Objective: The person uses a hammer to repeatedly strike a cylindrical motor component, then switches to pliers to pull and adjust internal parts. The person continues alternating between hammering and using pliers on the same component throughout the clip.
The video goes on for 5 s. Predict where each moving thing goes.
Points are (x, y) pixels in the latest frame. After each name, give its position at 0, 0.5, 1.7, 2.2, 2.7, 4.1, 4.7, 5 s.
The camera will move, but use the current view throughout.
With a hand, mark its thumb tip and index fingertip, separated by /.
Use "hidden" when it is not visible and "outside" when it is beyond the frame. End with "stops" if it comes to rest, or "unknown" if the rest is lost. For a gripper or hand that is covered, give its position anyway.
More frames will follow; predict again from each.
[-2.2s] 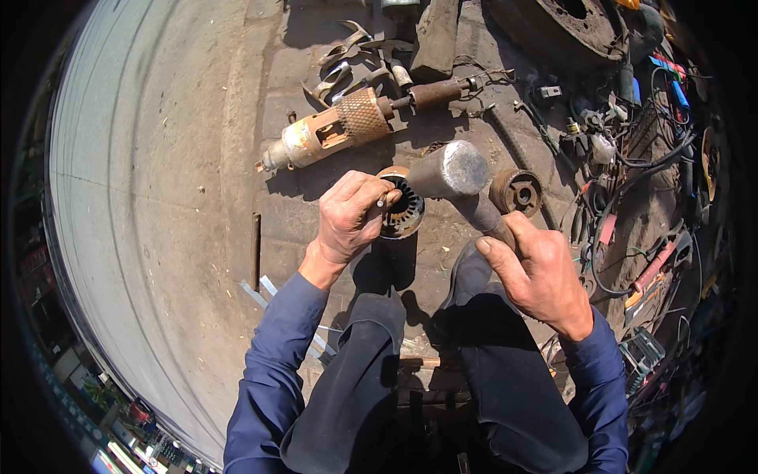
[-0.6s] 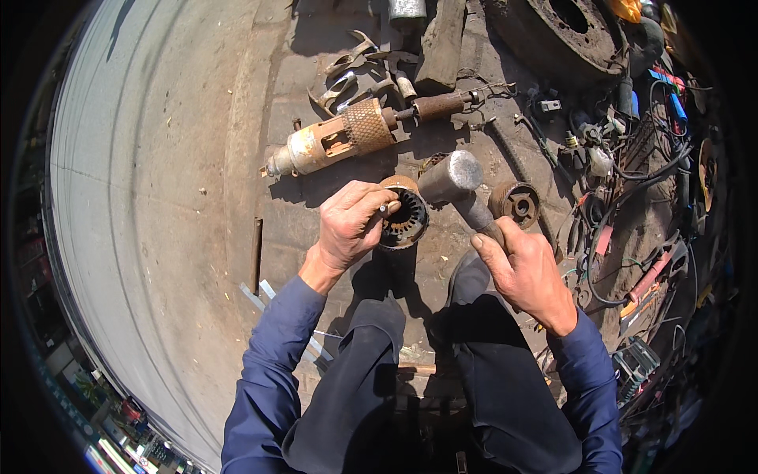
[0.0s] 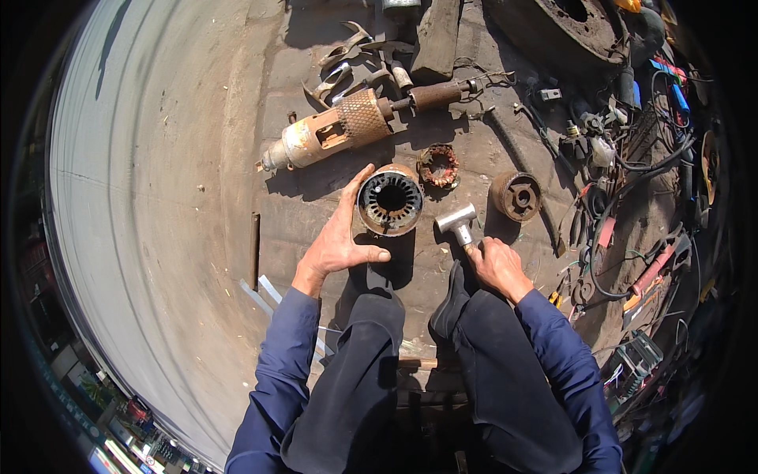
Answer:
rusty cylindrical motor stator: (391, 201) (352, 209) (357, 228) (393, 196) (374, 215) (391, 223) stops
teal-handled long-nose pliers: (515, 294) (515, 294) hidden hidden hidden hidden (453, 261) (446, 268)
left hand: (393, 261)/(365, 170) (405, 231)/(378, 161) (411, 226)/(385, 173) (424, 219)/(383, 172) (384, 226)/(381, 172) (402, 232)/(379, 184) stops
right hand: (471, 245)/(486, 247) (382, 197)/(379, 174) (386, 204)/(399, 198) (418, 174)/(423, 170) (397, 226)/(414, 224) (498, 262)/(513, 242) (440, 284)/(434, 270) (437, 290)/(431, 283)

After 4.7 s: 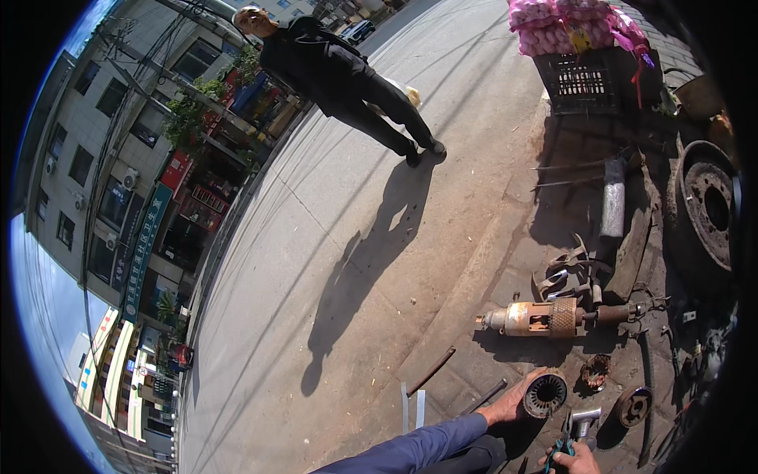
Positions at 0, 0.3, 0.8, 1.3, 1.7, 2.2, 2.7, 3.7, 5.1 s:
rusty cylindrical motor stator: (545, 393) (545, 394) (540, 396) (534, 396) (534, 396) (535, 397) (528, 394) (542, 390) (541, 392)
teal-handled long-nose pliers: (564, 443) (556, 447) (548, 451) (541, 452) (539, 437) (539, 437) (536, 438) (536, 446) (544, 435)
left hand: (542, 410)/(547, 370) (541, 411)/(546, 370) (536, 417)/(547, 375) (528, 419)/(541, 376) (528, 419)/(539, 375) (530, 417)/(540, 372) (518, 416)/(532, 389) (540, 409)/(548, 371) (539, 408)/(549, 371)
right hand: (547, 451)/(548, 443) (542, 455)/(540, 452) (542, 461)/(535, 461) (534, 464)/(526, 466) (533, 444)/(522, 449) (522, 447)/(520, 452) (538, 439)/(513, 447) (540, 438)/(526, 443) (547, 436)/(530, 442)

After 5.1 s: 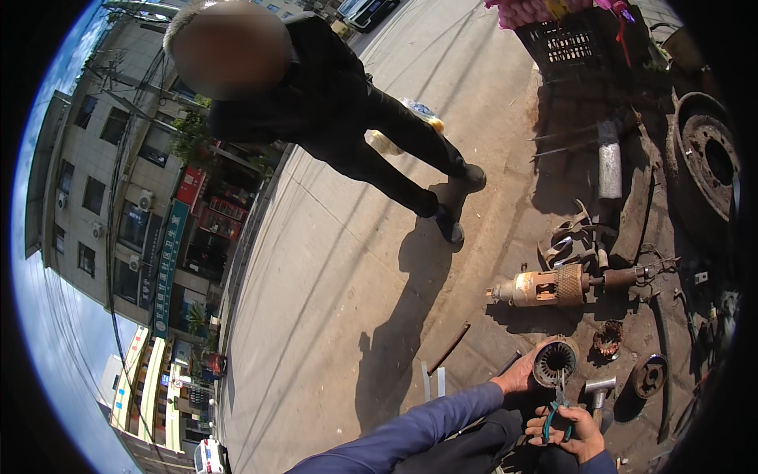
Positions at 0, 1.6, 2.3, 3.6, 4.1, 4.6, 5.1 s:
rusty cylindrical motor stator: (554, 363) (546, 364) (537, 360) (561, 360) (561, 360) (561, 360) (555, 361)
teal-handled long-nose pliers: (558, 406) (550, 403) (549, 402) (538, 403) (534, 410) (542, 411) (554, 409)
thin metal punch rod: (557, 382) (557, 382) (557, 382) (543, 379) (533, 384) hidden hidden
left hand: (554, 379)/(560, 341) (538, 386)/(550, 360) (529, 382)/(538, 370) (542, 382)/(543, 376) (521, 399)/(517, 398) (512, 436)/(528, 423) (529, 365)/(549, 377)
right hand: (560, 407)/(544, 414) (550, 406)/(530, 416) (535, 411)/(530, 418) (527, 410)/(519, 420) (520, 423)/(507, 434) (533, 430)/(524, 433) (547, 423)/(543, 436)

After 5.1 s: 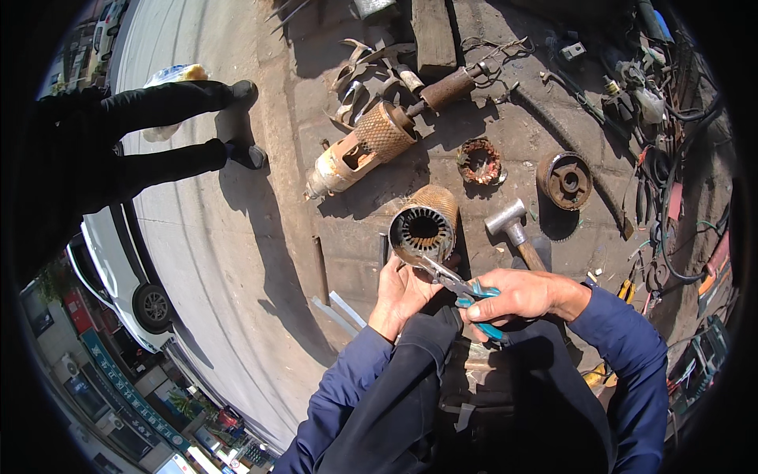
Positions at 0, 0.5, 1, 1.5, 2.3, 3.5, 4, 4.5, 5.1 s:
steel hammer with wooden handle: (518, 235) (518, 235) (518, 235) (518, 235) (518, 235) (519, 229) (520, 226) (487, 268) (456, 267)
rusty cylindrical motor stator: (424, 229) (434, 211) stops
teal-handled long-nose pliers: (462, 290) (449, 292) (441, 291) (444, 283) (441, 282) (449, 282) (451, 284) (438, 286) (435, 287)
left hand: (403, 243)/(437, 240) (405, 192)/(430, 193) (413, 238)/(441, 243) (431, 307)/(462, 297) (433, 319)/(465, 299) (468, 319)/(482, 314) (471, 313)/(483, 310) (465, 321)/(474, 321) (462, 325)/(468, 327)
right hand: (464, 315)/(473, 327) (442, 317)/(440, 323) (433, 316)/(426, 318) (439, 310)/(441, 319) (434, 305)/(435, 313) (533, 257)/(542, 233) (534, 253)/(541, 244) (495, 292)/(504, 283) (469, 298)/(482, 287)

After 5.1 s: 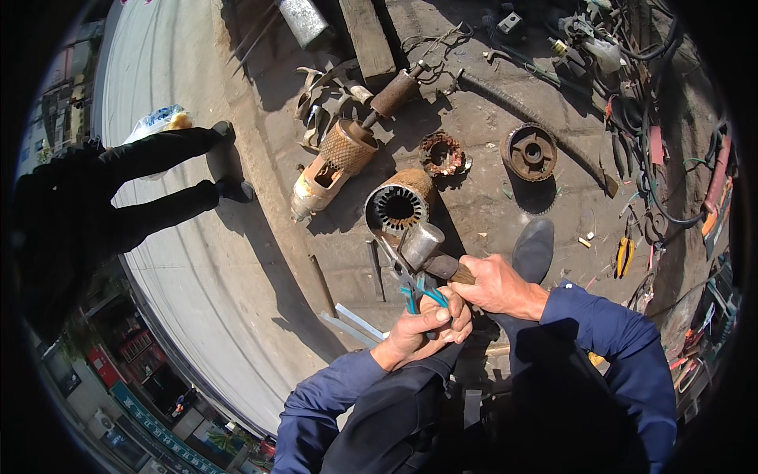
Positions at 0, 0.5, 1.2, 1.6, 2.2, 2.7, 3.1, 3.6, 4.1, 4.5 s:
steel hammer with wooden handle: (435, 260) (441, 265) (453, 256) (468, 261) (472, 263) (454, 270) (484, 260) (475, 279) (512, 254) (525, 255)
teal-handled long-nose pliers: (411, 281) (413, 286) (419, 290) (422, 291) (425, 296) (415, 298) (432, 296) (432, 302) (453, 293) (458, 282)
left hand: (442, 313)/(451, 314) (446, 320)/(453, 320) (448, 324)/(454, 323) (451, 325)/(458, 324) (454, 330)/(461, 328) (450, 335)/(457, 331) (459, 334)/(467, 332) (459, 340)/(469, 335) (471, 318)/(488, 320) (477, 304)/(496, 299)
right hand: (455, 286)/(467, 274) (459, 286)/(471, 278) (460, 283)/(474, 273) (472, 281)/(477, 269) (475, 289)/(483, 275) (462, 294)/(477, 280) (484, 288)/(495, 274) (481, 300)/(491, 288) (500, 297)/(509, 299) (509, 299)/(517, 302)

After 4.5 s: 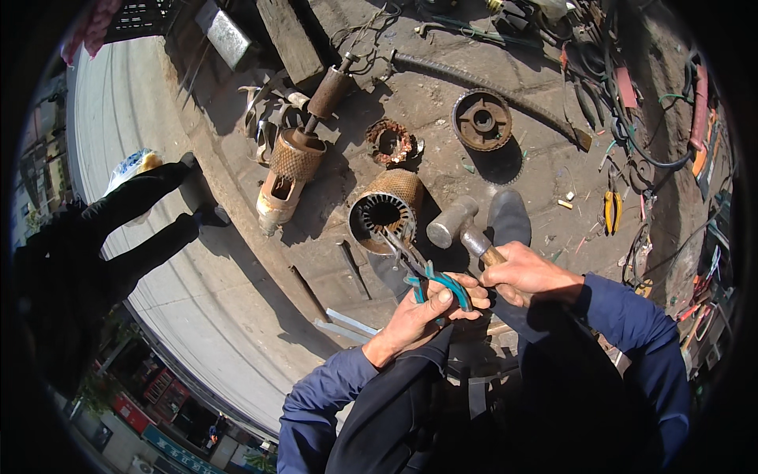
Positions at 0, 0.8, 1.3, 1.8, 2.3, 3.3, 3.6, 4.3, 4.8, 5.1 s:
steel hammer with wooden handle: (471, 238) (469, 240) (475, 236) (487, 205) (487, 198) stops
rusty cylindrical motor stator: (385, 213) (385, 213) (385, 213) (385, 213) (394, 208) (391, 211) (400, 213) (384, 247) (366, 283) (352, 310)
teal-handled long-nose pliers: (424, 273) (398, 275) (392, 271) (409, 254) (411, 256) (420, 252) (423, 264) (414, 214) (313, 288) (301, 235)
left hand: (447, 292)/(470, 283) (408, 311)/(426, 292) (394, 304)/(391, 291) (408, 289)/(405, 274) (416, 289)/(410, 277) (437, 258)/(440, 245) (442, 277)/(442, 266) (412, 210)/(439, 231) (348, 267)/(393, 273) (329, 239)/(359, 230)
right hand: (487, 280)/(496, 282) (482, 281)/(491, 281) (486, 269)/(494, 269) (499, 228)/(497, 184) (420, 226)/(416, 172) (414, 236)/(391, 170) (410, 230)/(409, 180) (543, 342)/(543, 260) (337, 368)/(360, 295) (328, 269)/(345, 239)

